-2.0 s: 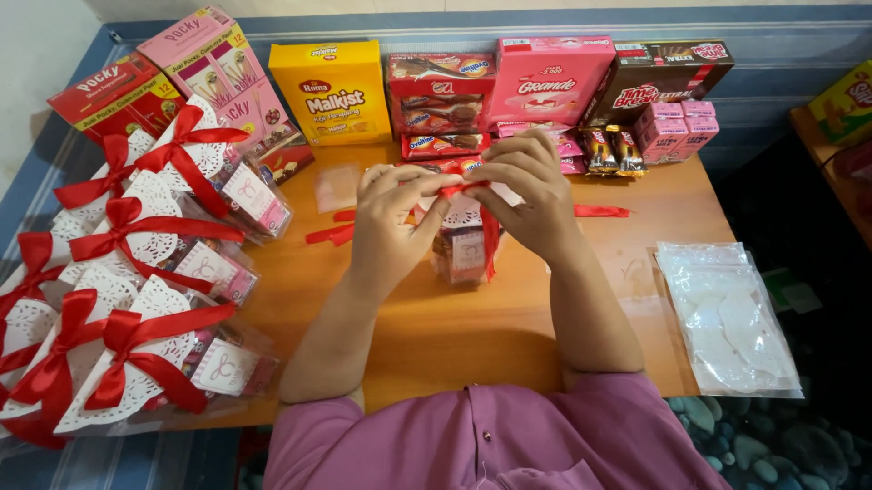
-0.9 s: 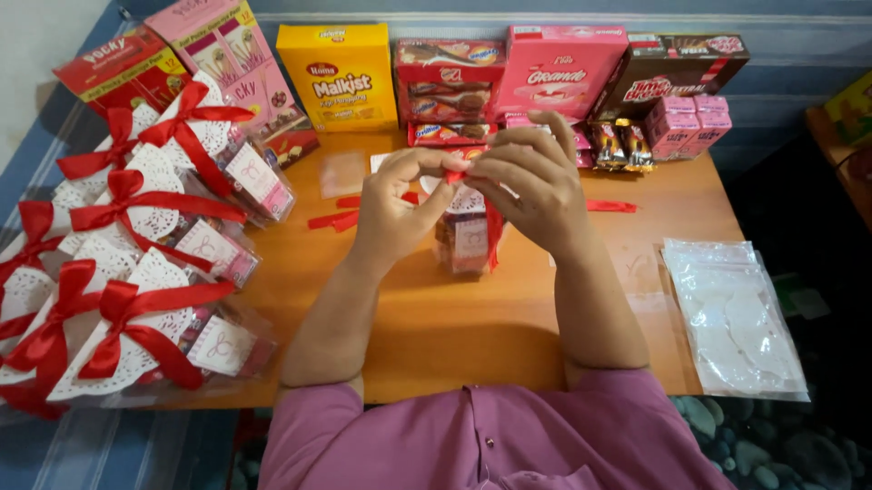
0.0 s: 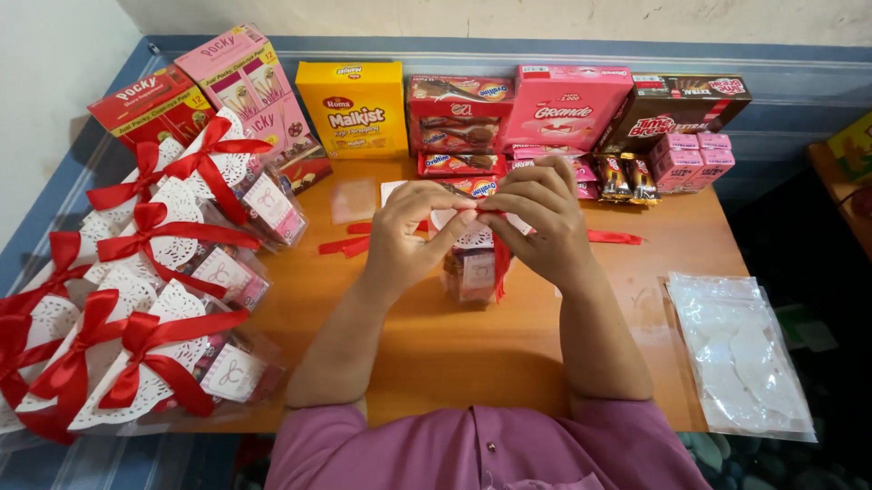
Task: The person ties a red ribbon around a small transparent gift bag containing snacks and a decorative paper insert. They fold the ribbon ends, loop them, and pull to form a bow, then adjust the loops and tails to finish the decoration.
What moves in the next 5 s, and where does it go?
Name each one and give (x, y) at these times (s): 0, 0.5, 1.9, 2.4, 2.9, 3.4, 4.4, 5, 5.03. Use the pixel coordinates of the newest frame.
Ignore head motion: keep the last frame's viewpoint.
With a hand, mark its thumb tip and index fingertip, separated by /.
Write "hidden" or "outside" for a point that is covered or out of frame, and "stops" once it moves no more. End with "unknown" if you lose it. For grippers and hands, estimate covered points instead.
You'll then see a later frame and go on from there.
red satin ribbon: (501, 245) (498, 227) (499, 226) (499, 227) (498, 225) (498, 226) (499, 228) (480, 220) (479, 222)
left hand: (476, 213)/(471, 206) (465, 198)/(465, 185) (469, 212)/(477, 200) (474, 212)/(476, 202) (473, 207)/(472, 202) (474, 206)/(473, 214) (476, 216)/(473, 209) (470, 266)/(460, 261) (467, 273)/(458, 268)
right hand: (477, 211)/(481, 204) (475, 187)/(479, 185) (482, 206)/(480, 209) (480, 203)/(477, 198) (481, 208)/(479, 200) (479, 208)/(479, 201) (495, 198)/(488, 187) (515, 206)/(512, 191) (516, 205)/(512, 191)

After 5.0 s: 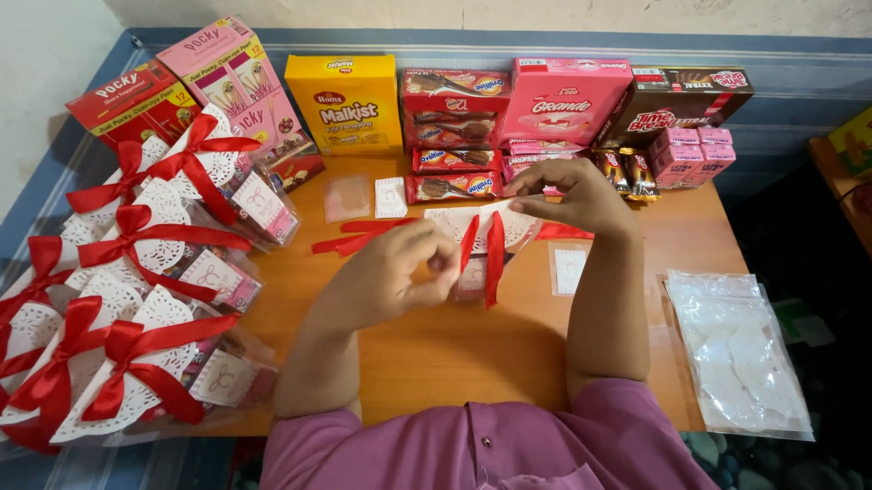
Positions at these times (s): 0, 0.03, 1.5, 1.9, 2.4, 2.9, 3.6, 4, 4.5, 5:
left hand: (463, 277)/(453, 271) (460, 284)/(450, 279) (467, 238)/(458, 222) (466, 244)/(462, 240) (460, 253)/(450, 251) (457, 268)/(445, 266) (456, 266)/(442, 261) (460, 245)/(459, 232) (457, 213)/(464, 191) (463, 219)/(466, 204)
right hand: (510, 211)/(507, 196) (511, 210)/(507, 195) (504, 217)/(496, 221) (510, 226)/(504, 229) (517, 242)/(519, 237) (520, 250)/(522, 243) (523, 250)/(520, 245) (526, 257)/(517, 235) (505, 180)/(498, 174) (478, 210)/(477, 205)

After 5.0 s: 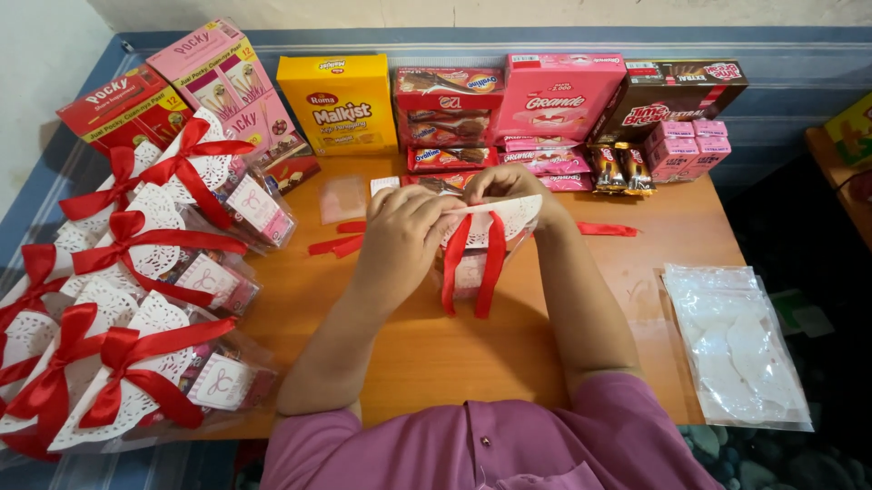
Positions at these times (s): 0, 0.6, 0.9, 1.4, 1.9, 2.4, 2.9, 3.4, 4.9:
left hand: (458, 218)/(461, 203) (458, 219)/(460, 207) (460, 220)/(466, 205) (457, 219)/(467, 202) (454, 220)/(465, 202) (455, 220)/(467, 202) (456, 218)/(470, 199) (456, 219)/(470, 202) (461, 212)/(462, 224)
right hand: (474, 208)/(473, 203) (476, 203)/(476, 186) (474, 208)/(472, 195) (481, 206)/(473, 198) (480, 201)/(474, 203) (479, 206)/(475, 187) (486, 208)/(480, 193) (487, 197)/(475, 183) (498, 216)/(488, 221)

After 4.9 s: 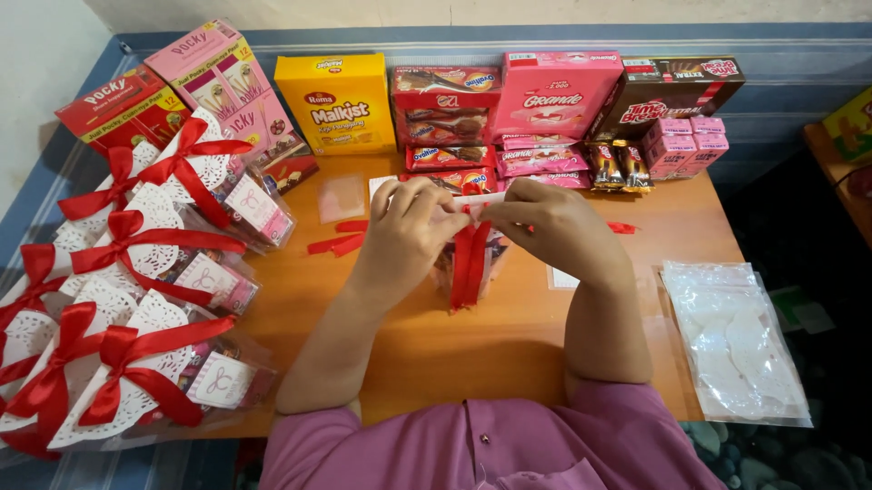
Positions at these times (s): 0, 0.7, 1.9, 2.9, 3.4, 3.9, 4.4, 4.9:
red satin ribbon: (473, 231) (487, 244) (484, 248) (485, 232) (478, 206) stops
left hand: (460, 210)/(460, 222) (478, 237)/(481, 232) (483, 229)/(480, 222) (471, 219)/(486, 197) (460, 207)/(461, 199) (445, 203)/(448, 191) (429, 220)/(430, 212) (411, 222)/(405, 220)
right hand: (496, 214)/(486, 218) (508, 235)/(499, 233) (487, 242)/(485, 232) (491, 223)/(482, 218) (509, 204)/(491, 177) (534, 200)/(512, 186) (547, 200)/(531, 190) (559, 195)/(546, 185)

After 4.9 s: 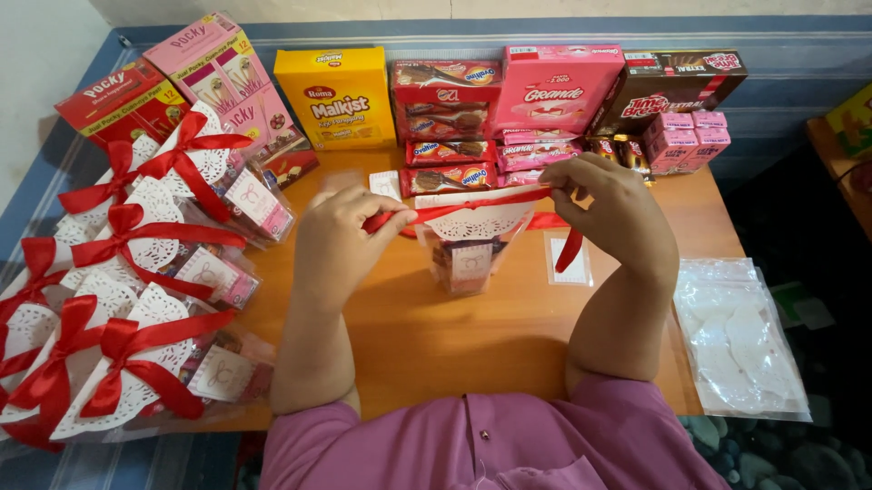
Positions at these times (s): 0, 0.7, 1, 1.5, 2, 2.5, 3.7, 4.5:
left hand: (409, 216)/(403, 215) (415, 234)/(405, 231) (431, 271)/(429, 231) (462, 234)/(466, 232) (471, 212)/(479, 211) (467, 202)/(474, 201) (468, 204)/(472, 194) (470, 204)/(476, 192)
right hand: (558, 188)/(544, 179) (557, 220)/(536, 210) (539, 245)/(511, 223) (519, 245)/(483, 240) (518, 234)/(485, 202) (505, 185)/(493, 176) (500, 207)/(496, 141) (497, 204)/(487, 147)

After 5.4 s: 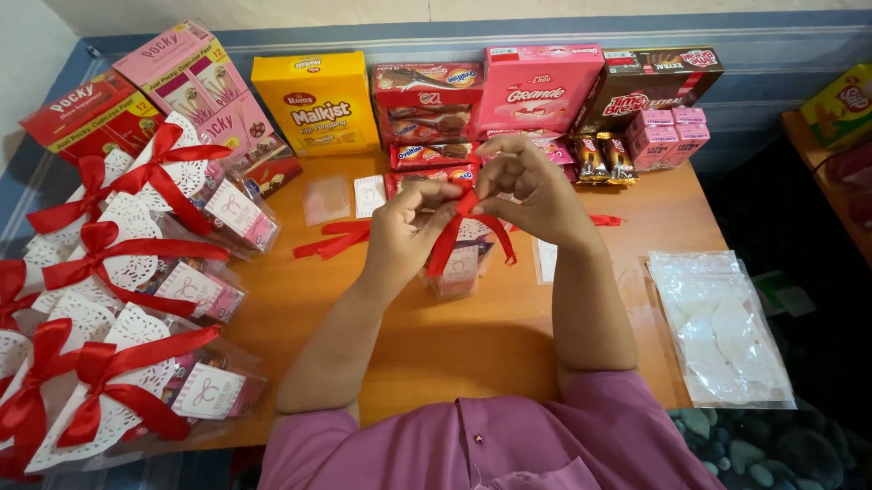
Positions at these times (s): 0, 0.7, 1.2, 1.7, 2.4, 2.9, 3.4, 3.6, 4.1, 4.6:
left hand: (460, 203)/(458, 190) (465, 217)/(466, 193) (462, 216)/(470, 204) (453, 219)/(454, 213) (446, 210)/(443, 201) (452, 215)/(451, 200) (459, 229)/(457, 203) (457, 223)/(456, 209) (456, 214)/(454, 202) (453, 212)/(447, 202)
right hand: (477, 210)/(482, 148) (473, 206)/(493, 178) (473, 215)/(468, 171) (468, 214)/(467, 195) (472, 225)/(471, 222) (479, 227)/(476, 232) (475, 216)/(468, 222) (475, 218)/(468, 225) (476, 217)/(467, 223) (478, 213)/(468, 214)

